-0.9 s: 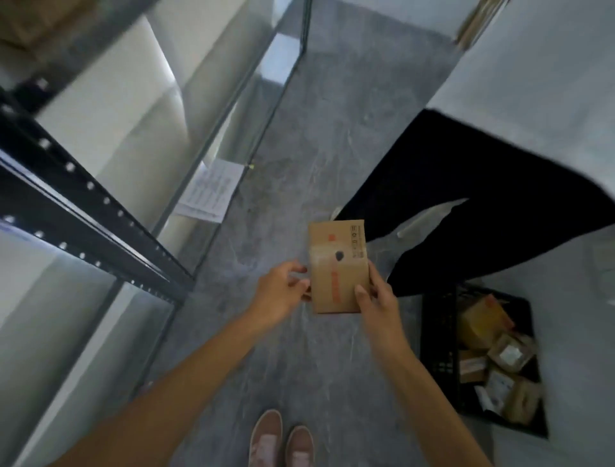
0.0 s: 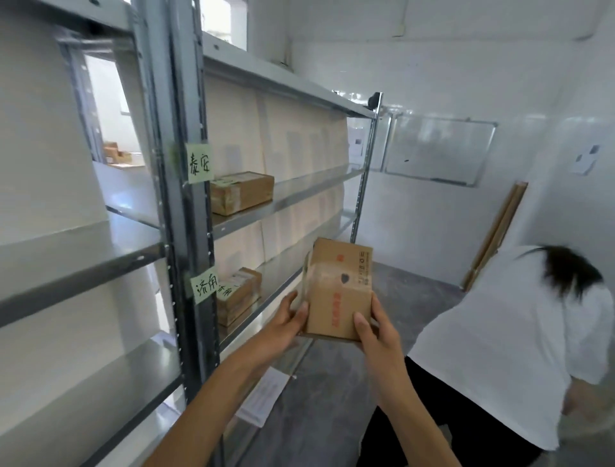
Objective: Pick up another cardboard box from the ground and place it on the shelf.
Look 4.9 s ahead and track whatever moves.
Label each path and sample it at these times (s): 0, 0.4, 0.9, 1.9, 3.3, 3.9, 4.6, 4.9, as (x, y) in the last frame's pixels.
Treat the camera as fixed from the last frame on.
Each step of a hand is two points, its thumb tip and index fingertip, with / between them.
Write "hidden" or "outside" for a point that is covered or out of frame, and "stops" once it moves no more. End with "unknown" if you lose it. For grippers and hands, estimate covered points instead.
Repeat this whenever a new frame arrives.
small cardboard box with red print and green 泰安 note: (338, 289) (324, 296) (256, 330) hidden hidden hidden hidden hidden
left hand: (309, 300)/(300, 286) (297, 319)/(304, 308) (225, 377)/(224, 349) unknown
right hand: (355, 315)/(365, 291) (345, 320)/(349, 289) (283, 356)/(287, 316) unknown

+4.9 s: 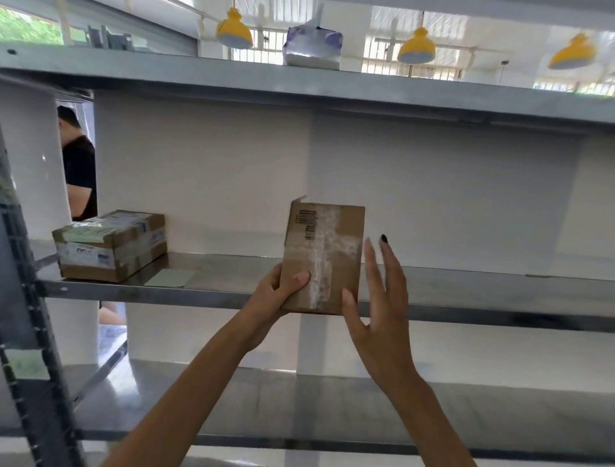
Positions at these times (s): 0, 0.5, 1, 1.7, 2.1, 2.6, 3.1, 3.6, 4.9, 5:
small cardboard box with red print and green 泰安 note: (323, 257) (350, 265) (354, 268) (357, 265) (352, 246) (337, 254) (278, 290) (183, 316) (99, 375) (100, 376)
left hand: (313, 272)/(306, 262) (317, 267)/(315, 265) (321, 278)/(324, 262) (349, 293)/(314, 235) (315, 268)/(310, 241) (284, 266)/(292, 252) (244, 304)/(234, 290) (151, 342)/(140, 318) (66, 389)/(75, 371) (70, 388)/(78, 374)
right hand: (341, 283)/(368, 241) (345, 297)/(375, 257) (365, 293)/(385, 259) (355, 310)/(375, 273) (376, 258)/(403, 229) (371, 262)/(374, 237) (310, 295)/(313, 269) (208, 323)/(225, 294) (122, 378)/(141, 360) (121, 376)/(141, 361)

